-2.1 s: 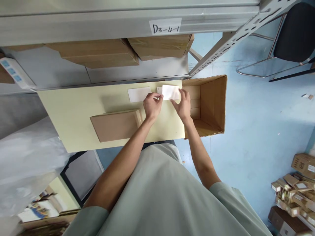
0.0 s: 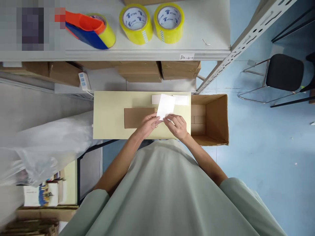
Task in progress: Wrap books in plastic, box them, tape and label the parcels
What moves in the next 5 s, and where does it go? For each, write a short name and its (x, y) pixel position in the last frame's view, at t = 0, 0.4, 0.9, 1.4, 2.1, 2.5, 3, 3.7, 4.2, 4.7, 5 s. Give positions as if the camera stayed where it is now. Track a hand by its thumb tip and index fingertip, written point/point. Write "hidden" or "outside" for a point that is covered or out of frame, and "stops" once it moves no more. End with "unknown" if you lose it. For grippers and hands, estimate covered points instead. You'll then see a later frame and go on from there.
white adhesive label: (166, 107) (138, 120) (103, 125) (84, 126) (47, 130) (41, 136) (53, 129) (69, 127) (86, 123) (90, 118) (105, 119)
label backing paper: hidden hidden hidden hidden hidden hidden (58, 137) (71, 134) (72, 111) hidden hidden
left hand: (163, 116)/(166, 116) (128, 113)/(132, 103) (86, 125)/(97, 123) (68, 126)/(71, 129) (37, 131)/(49, 132) (39, 138)/(51, 138) (55, 138)/(60, 138) (69, 133)/(82, 131) (72, 113)/(70, 114) unknown
right hand: (165, 121)/(162, 122) (144, 117)/(148, 119) (107, 117)/(121, 120) (88, 117)/(106, 120) (63, 123)/(84, 120) (22, 139)/(47, 138) (48, 136)/(67, 138) (56, 134)/(80, 135) (83, 128)/(102, 130) (85, 122)/(103, 124) (93, 120)/(107, 123)

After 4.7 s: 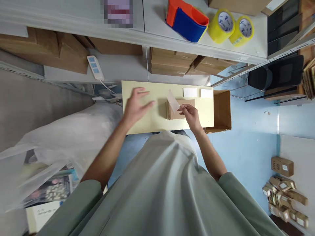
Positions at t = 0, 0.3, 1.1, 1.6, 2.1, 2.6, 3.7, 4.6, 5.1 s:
white adhesive label: (174, 102) (186, 104) (195, 103) (187, 107) (181, 109) (180, 109) (179, 108) (177, 109) (177, 108)
right hand: (180, 105)/(179, 109) (188, 103)/(184, 108) (205, 104)/(201, 108) (197, 106)/(196, 111) (189, 107)/(188, 112) (188, 108)/(188, 111) (180, 113)/(180, 114) (173, 106)/(176, 107) unknown

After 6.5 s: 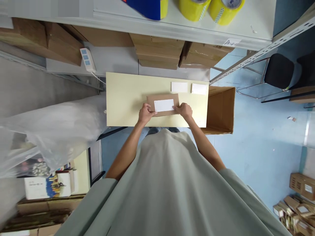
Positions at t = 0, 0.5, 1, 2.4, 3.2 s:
white adhesive label: (164, 106) (167, 110) hidden (189, 127) (232, 131)
small taped cardboard parcel: (163, 105) (167, 110) (172, 113) (192, 132) (234, 138)
left hand: (156, 113)/(150, 107) (155, 115)/(150, 112) (157, 113)/(156, 115) (182, 140)/(178, 139) (221, 144)/(220, 142)
right hand: (173, 106)/(178, 109) (175, 117)/(175, 114) unknown

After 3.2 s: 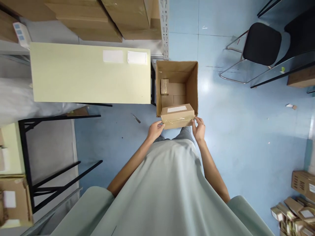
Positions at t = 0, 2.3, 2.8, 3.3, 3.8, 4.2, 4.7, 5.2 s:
small taped cardboard parcel: (177, 116) (171, 84) (169, 82) stops
left hand: (164, 125)/(165, 123) (172, 95)/(171, 93) (172, 98)/(172, 96) (147, 83)/(150, 84) (120, 90)/(124, 89) (104, 99)/(105, 97) (93, 67)/(93, 66) (103, 62)/(102, 59)
right hand: (192, 119)/(191, 117) (169, 90)/(168, 88) (174, 100)/(173, 100) (167, 91)/(168, 97) (151, 95)/(154, 101) (137, 96)/(139, 99) (114, 75)/(117, 76) (108, 63)/(118, 60)

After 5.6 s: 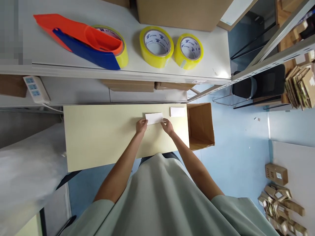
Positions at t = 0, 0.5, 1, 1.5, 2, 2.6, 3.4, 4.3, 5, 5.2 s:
white adhesive label: (154, 119) (165, 121) (176, 112) (177, 112) (179, 115) stops
left hand: (149, 119)/(148, 120) (160, 121)/(157, 122) (171, 115)/(170, 113) (173, 117)/(170, 113) (148, 137)/(145, 133) outside outside outside outside outside
right hand: (160, 121)/(161, 118) (172, 124)/(171, 123) (182, 115)/(181, 115) (183, 117)/(181, 115) (173, 122)/(172, 123) (35, 231)/(55, 208) outside outside outside outside

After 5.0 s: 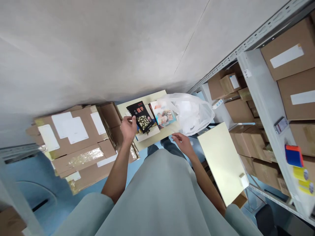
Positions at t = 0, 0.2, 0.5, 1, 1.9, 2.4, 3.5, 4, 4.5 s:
black crossword book: (141, 117) (147, 117) (187, 131) (244, 156) (246, 155) (247, 158) (250, 160) (254, 164) (265, 171)
left hand: (134, 116)/(133, 119) (138, 115)/(135, 117) (184, 125)/(176, 125) (251, 152)/(237, 148) (247, 157)/(245, 157) (250, 154)/(239, 146) (243, 167)/(247, 163) (255, 162)/(246, 152) (265, 165)/(261, 162)
right hand: (172, 136)/(171, 136) (179, 137)/(176, 136) (198, 139)/(196, 131) (251, 165)/(241, 161) (240, 159)/(240, 155) (259, 166)/(250, 161) (253, 165)/(245, 164) (266, 175)/(257, 167) (275, 179)/(267, 173)

